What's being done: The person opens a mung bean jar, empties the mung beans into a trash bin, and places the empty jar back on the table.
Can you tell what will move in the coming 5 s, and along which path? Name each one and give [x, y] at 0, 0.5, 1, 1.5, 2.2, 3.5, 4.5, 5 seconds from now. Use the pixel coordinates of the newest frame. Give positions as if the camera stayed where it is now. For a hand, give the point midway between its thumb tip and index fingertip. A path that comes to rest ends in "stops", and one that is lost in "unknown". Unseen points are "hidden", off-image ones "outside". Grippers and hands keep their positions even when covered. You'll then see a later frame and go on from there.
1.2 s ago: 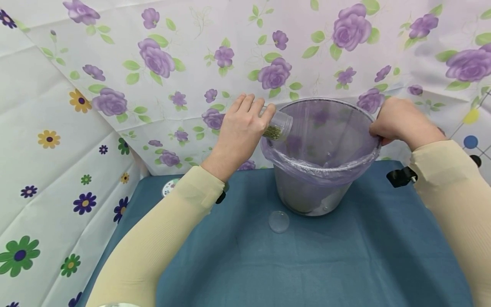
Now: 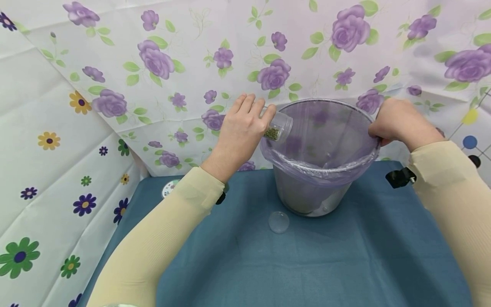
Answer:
left hand: [261, 111] [262, 111] [264, 111] [265, 111] [268, 110] [272, 111] [269, 109] [260, 111]

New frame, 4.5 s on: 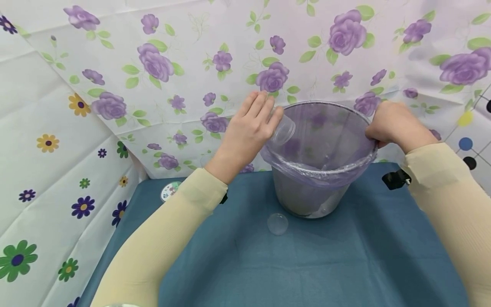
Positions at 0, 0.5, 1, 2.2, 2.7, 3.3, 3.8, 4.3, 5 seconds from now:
clear plastic mung bean jar: [277, 126] [270, 126] [252, 130] [240, 181] [248, 192] [256, 193] stops
left hand: [267, 112] [258, 114] [247, 129] [244, 186] [251, 191] [257, 191] [258, 195] [258, 194] [245, 198]

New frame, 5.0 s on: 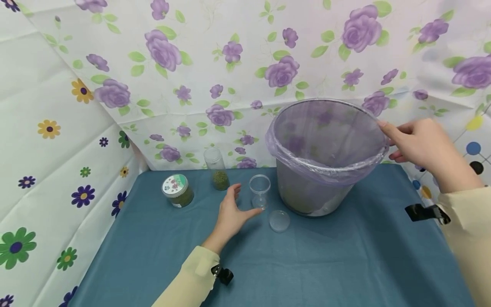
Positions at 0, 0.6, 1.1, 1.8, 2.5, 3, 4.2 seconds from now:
clear lidded mung bean jar: [217, 168] [217, 168] [217, 168] [217, 168] [216, 167] [213, 172] [262, 213]
left hand: [248, 193] [236, 208] [236, 211] [211, 174] [216, 167] [215, 173] [260, 214]
right hand: [377, 133] [370, 180] [320, 217] [306, 224] [304, 229] [305, 226] [294, 215]

